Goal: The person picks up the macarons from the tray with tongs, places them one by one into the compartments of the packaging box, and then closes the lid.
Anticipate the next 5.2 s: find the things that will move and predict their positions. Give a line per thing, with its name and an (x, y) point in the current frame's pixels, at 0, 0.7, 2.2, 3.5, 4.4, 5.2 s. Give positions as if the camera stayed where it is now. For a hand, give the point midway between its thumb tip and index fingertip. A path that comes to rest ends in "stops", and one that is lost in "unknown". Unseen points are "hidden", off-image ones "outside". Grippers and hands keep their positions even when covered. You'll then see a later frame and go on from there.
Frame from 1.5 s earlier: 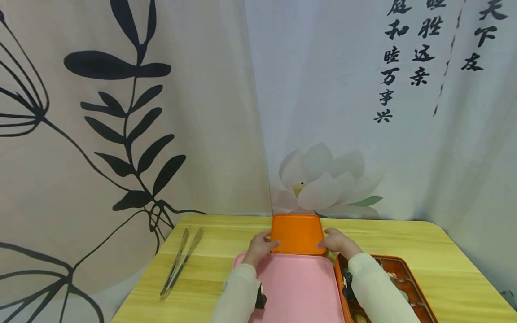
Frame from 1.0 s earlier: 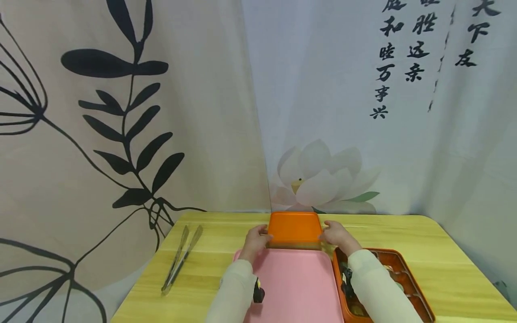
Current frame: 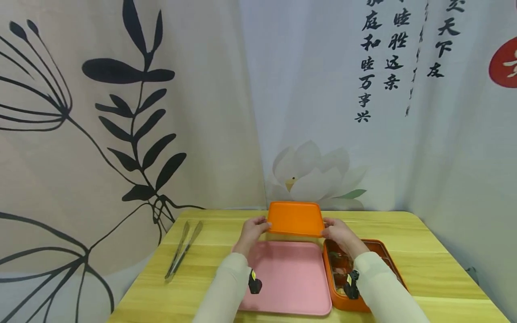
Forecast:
orange square box lid: (296, 219) (300, 224) (304, 234) (298, 223) (300, 212) (304, 213)
left hand: (263, 220) (268, 224) (269, 225) (265, 214) (267, 208) (272, 213)
right hand: (317, 226) (321, 222) (326, 226) (322, 214) (323, 208) (327, 211)

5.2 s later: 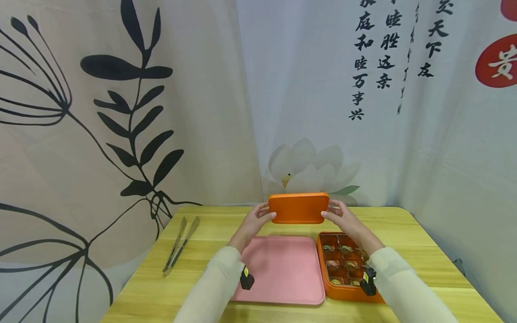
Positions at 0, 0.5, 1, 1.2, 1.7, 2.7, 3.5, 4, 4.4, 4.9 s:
orange square box lid: (299, 208) (301, 213) (303, 214) (302, 214) (303, 214) (337, 222) (356, 250) (356, 256) stops
left hand: (268, 208) (270, 209) (271, 211) (271, 211) (270, 211) (302, 222) (322, 255) (324, 266) stops
right hand: (321, 206) (324, 211) (328, 211) (327, 211) (325, 212) (364, 232) (386, 265) (386, 272) stops

